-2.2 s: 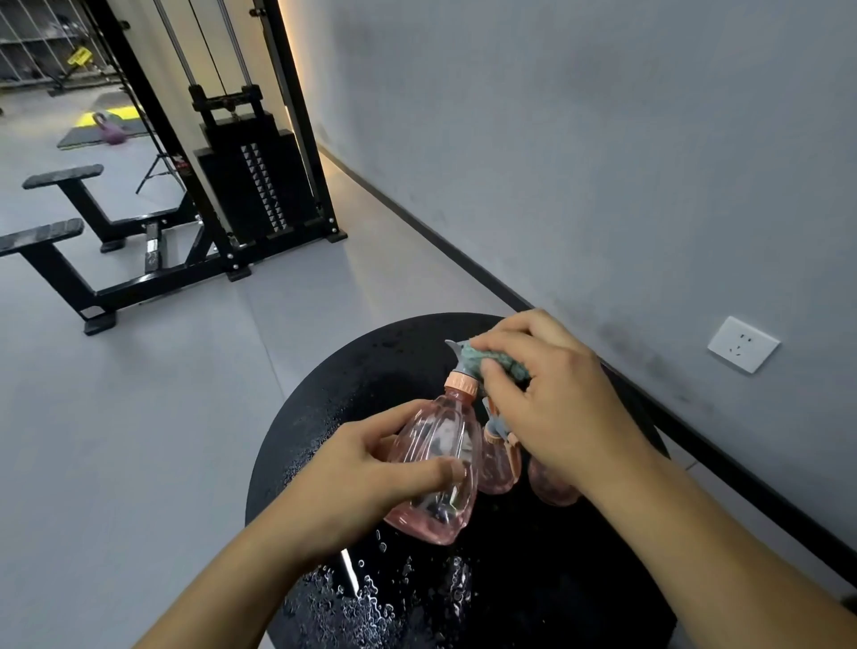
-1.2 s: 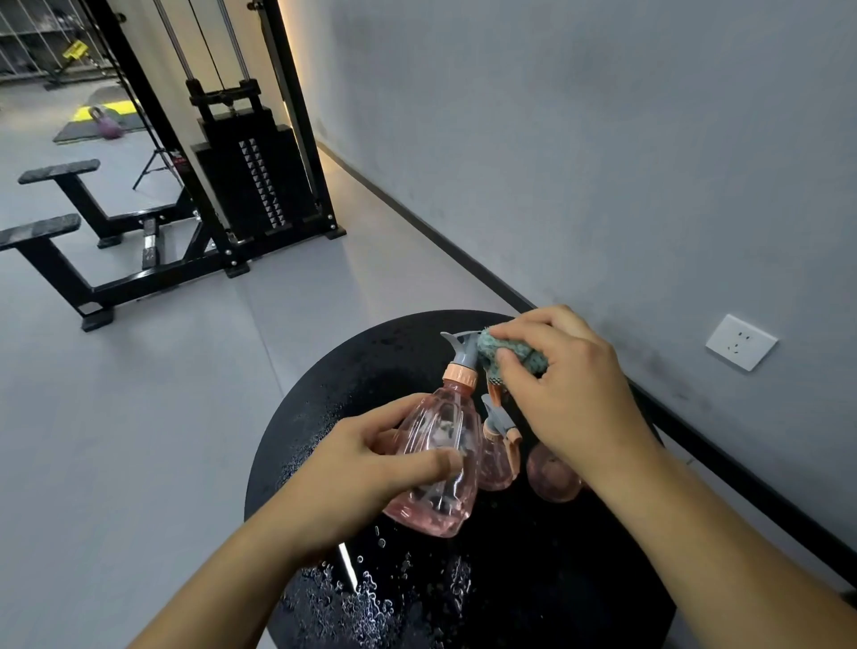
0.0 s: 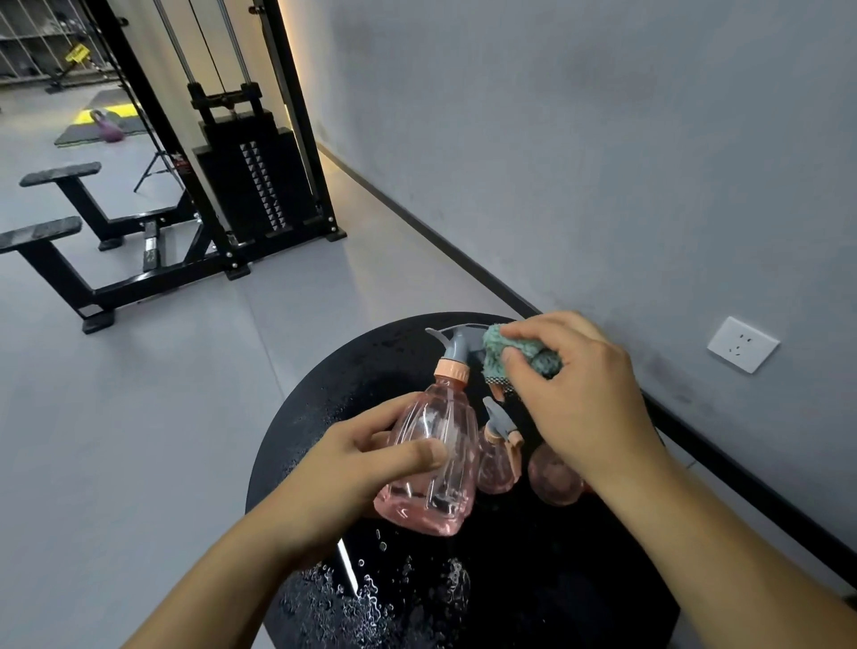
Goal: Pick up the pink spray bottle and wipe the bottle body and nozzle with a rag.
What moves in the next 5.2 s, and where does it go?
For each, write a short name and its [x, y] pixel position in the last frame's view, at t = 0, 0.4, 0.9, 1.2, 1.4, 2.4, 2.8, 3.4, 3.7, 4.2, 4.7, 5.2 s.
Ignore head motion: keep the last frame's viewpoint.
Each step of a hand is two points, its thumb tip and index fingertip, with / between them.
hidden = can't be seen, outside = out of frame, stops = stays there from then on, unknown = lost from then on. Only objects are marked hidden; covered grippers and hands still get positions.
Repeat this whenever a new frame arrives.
pink ribbed spray bottle: [435, 446] [430, 438] [425, 429] [426, 428] [408, 425] [409, 432] [409, 433] [393, 408] [409, 424] stops
teal rag: [517, 355] [501, 366] [498, 379] [499, 382] [510, 359] [492, 387] [495, 390] [515, 354] [525, 340] [523, 356] [504, 360] [531, 352]
left hand: [438, 458]/[451, 405] [428, 446]/[443, 402] [423, 439]/[438, 395] [428, 440]/[438, 393] [411, 437]/[420, 390] [405, 445]/[420, 393] [402, 448]/[419, 391] [413, 453]/[396, 363] [420, 478]/[417, 383] [424, 488]/[431, 399] stops
right hand: [513, 349]/[503, 330] [499, 364]/[485, 343] [494, 375]/[480, 358] [494, 383]/[482, 368] [511, 352]/[507, 336] [495, 369]/[489, 357] [498, 370]/[491, 359] [524, 337]/[521, 321] [533, 326]/[528, 307] [521, 346]/[504, 332] [506, 359]/[491, 342] [527, 346]/[512, 331]

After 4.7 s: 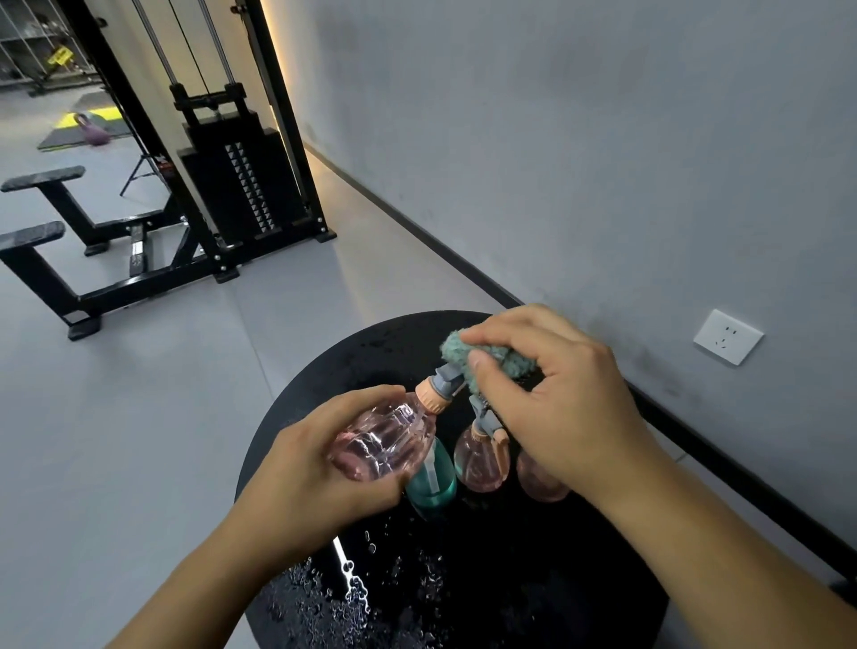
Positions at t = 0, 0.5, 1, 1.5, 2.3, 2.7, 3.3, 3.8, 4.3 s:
pink ribbed spray bottle: [394, 428] [393, 427] [392, 424] [391, 424] [358, 407] [356, 404] [354, 402] [364, 405] [376, 415]
teal rag: [482, 357] [510, 349] [515, 349] [496, 355] [512, 351] [507, 353] stops
left hand: [408, 485]/[409, 398] [406, 486]/[407, 399] [409, 483]/[407, 395] [409, 482]/[407, 396] [346, 422]/[355, 369] [381, 439]/[363, 374] [345, 397]/[379, 394] [351, 390]/[382, 391] [375, 436]/[404, 424]
right hand: [484, 357]/[468, 339] [506, 343]/[491, 328] [512, 340]/[498, 325] [498, 346]/[483, 330] [516, 340]/[501, 327] [511, 344]/[496, 331] [502, 348]/[490, 337] stops

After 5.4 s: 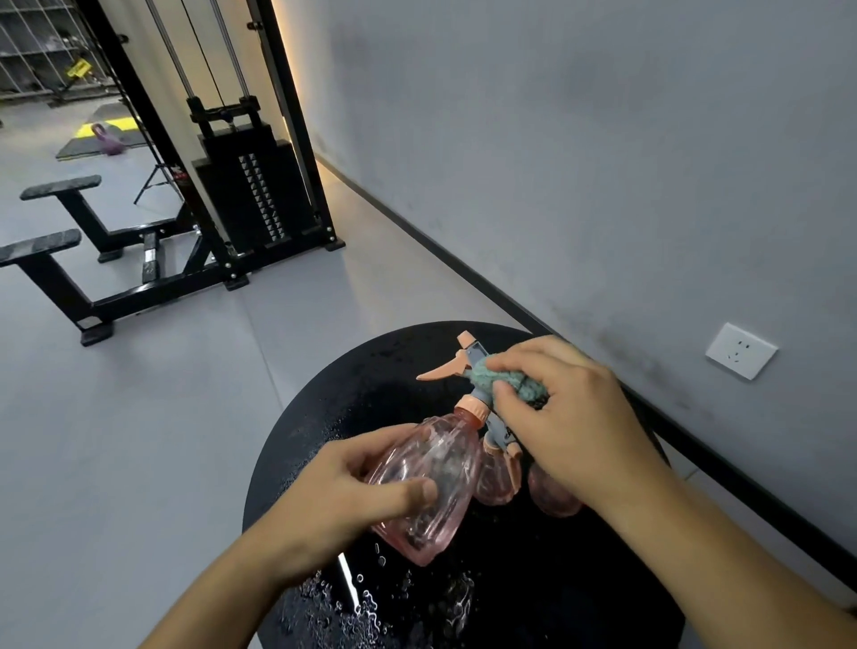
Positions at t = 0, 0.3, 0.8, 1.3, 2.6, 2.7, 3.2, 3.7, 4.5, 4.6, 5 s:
pink ribbed spray bottle: [437, 471] [439, 483] [445, 485] [442, 485] [436, 477] [433, 471] [423, 458] [419, 447] [417, 461] [399, 450] [297, 490]
teal rag: [509, 384] [509, 380] [518, 374] [504, 383] [485, 390] [513, 374] [517, 381] [518, 380] [499, 386] [503, 396] [505, 454]
left hand: [438, 495]/[445, 431] [444, 499]/[457, 441] [448, 503]/[458, 444] [449, 502]/[461, 445] [437, 504]/[441, 436] [431, 502]/[438, 436] [421, 476]/[425, 411] [427, 474]/[425, 407] [437, 519]/[421, 426] [420, 507]/[394, 413] [335, 538]/[287, 455]
right hand: [504, 388]/[487, 369] [510, 380]/[493, 360] [518, 373]/[500, 359] [503, 385]/[486, 368] [484, 396]/[466, 382] [512, 375]/[496, 357] [511, 378]/[500, 362] [512, 381]/[500, 366] [498, 384]/[488, 364] [504, 393]/[492, 374] [501, 451]/[486, 433]

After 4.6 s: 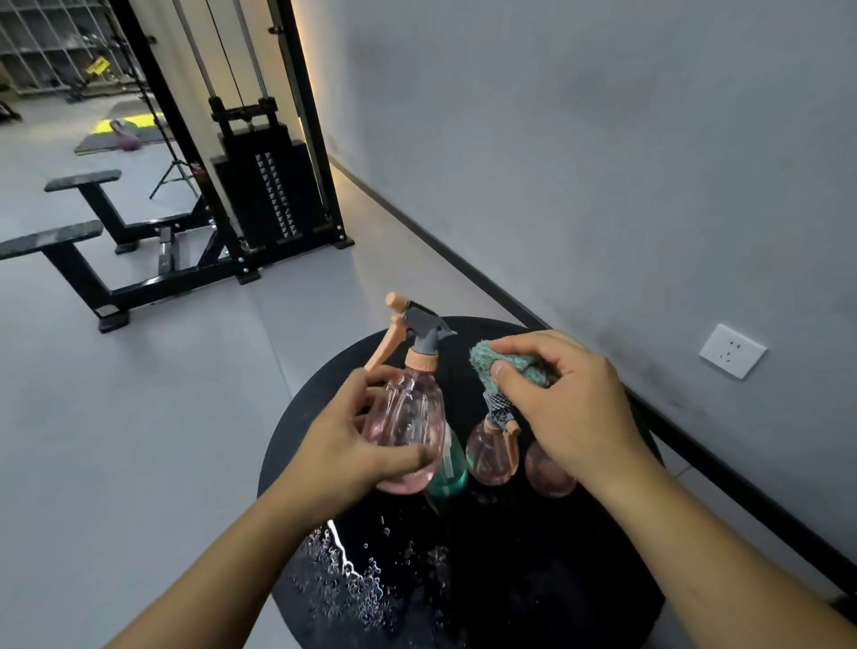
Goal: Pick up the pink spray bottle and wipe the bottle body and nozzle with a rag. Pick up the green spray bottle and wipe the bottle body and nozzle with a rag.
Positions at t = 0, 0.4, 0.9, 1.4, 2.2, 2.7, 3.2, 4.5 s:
pink ribbed spray bottle: [408, 419] [297, 473] [323, 471] [345, 462] [354, 465] [357, 476] [362, 450] [362, 450]
teal rag: [503, 368] [504, 416] [475, 431] [464, 411] [473, 407] [508, 427] [528, 410] [542, 407]
left hand: [427, 466]/[406, 384] [351, 490]/[308, 420] [367, 483]/[326, 433] [375, 474]/[341, 435] [390, 486]/[352, 436] [396, 476]/[360, 409] [417, 450]/[408, 405] [458, 464]/[440, 444]
right hand: [504, 365]/[494, 348] [500, 415]/[487, 397] [476, 430]/[461, 417] [463, 412]/[450, 397] [473, 408]/[460, 395] [510, 427]/[495, 412] [529, 412]/[516, 399] [540, 404]/[529, 390]

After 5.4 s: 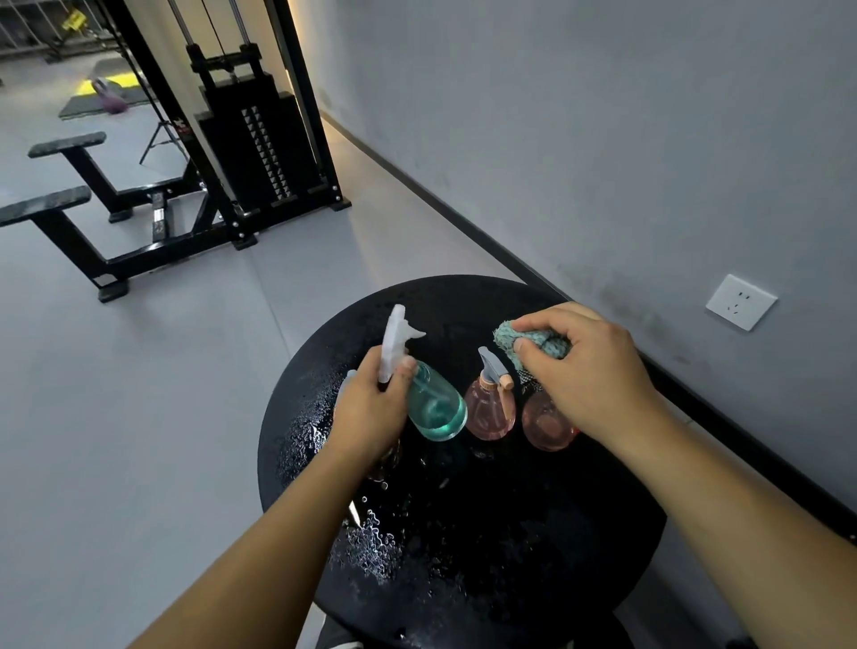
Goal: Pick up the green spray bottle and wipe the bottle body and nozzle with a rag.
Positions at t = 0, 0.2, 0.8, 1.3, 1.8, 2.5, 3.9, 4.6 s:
green spray bottle: [427, 393] [413, 361] [427, 345] [438, 343] [449, 339] [443, 315] [426, 315] [428, 312]
teal rag: [528, 344] [517, 325] [489, 307] [456, 328] [481, 326] [485, 310] [479, 308] [504, 302]
left hand: [411, 352]/[412, 357] [368, 319]/[377, 314] [362, 297]/[387, 303] [402, 295]/[418, 299] [428, 299]/[440, 296] [405, 283]/[416, 274] [366, 274]/[392, 281] [365, 277]/[377, 279]
right hand: [527, 342]/[515, 329] [517, 326]/[506, 311] [487, 304]/[480, 286] [455, 330]/[440, 303] [469, 317]/[471, 296] [476, 301]/[470, 278] [469, 307]/[463, 282] [494, 295]/[490, 279]

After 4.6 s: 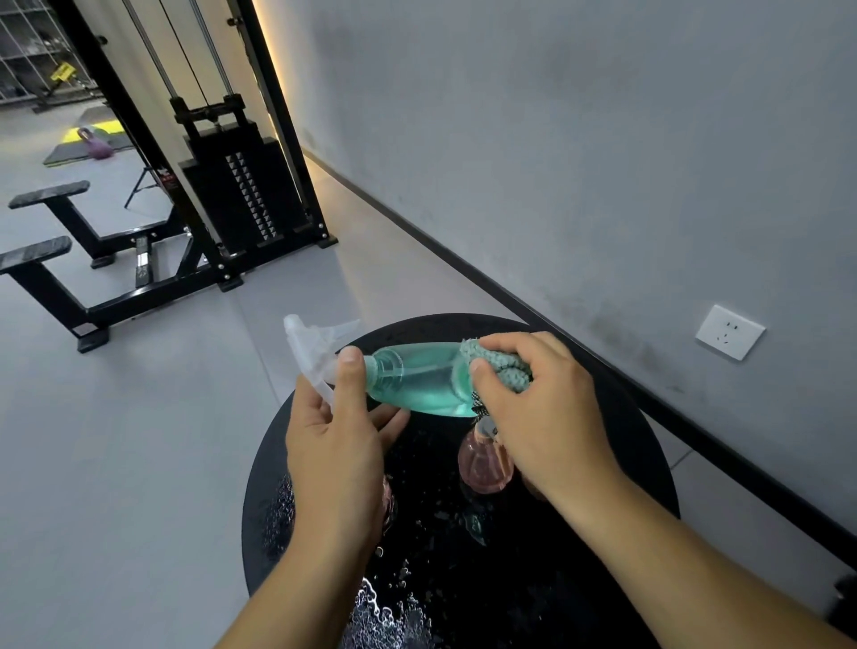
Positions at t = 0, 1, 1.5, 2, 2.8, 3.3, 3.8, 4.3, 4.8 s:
green spray bottle: [416, 377] [408, 371] [417, 381] [425, 376] [444, 386] [432, 382] [424, 389] [422, 388] [403, 387]
teal rag: [495, 367] [502, 365] [490, 374] [512, 370] [496, 374] [510, 378] [501, 382] [499, 379] [479, 393]
left hand: [348, 351]/[362, 350] [333, 352]/[347, 347] [356, 356]/[368, 345] [361, 358]/[374, 346] [403, 370]/[413, 352] [375, 356]/[390, 351] [357, 353]/[374, 354] [348, 353]/[372, 357] [347, 358]/[354, 362]
right hand: [485, 360]/[479, 343] [493, 359]/[488, 346] [480, 367]/[472, 351] [510, 357]/[502, 348] [483, 364]/[475, 347] [498, 363]/[498, 359] [492, 371]/[489, 357] [479, 368]/[482, 352] [458, 385]/[458, 368]

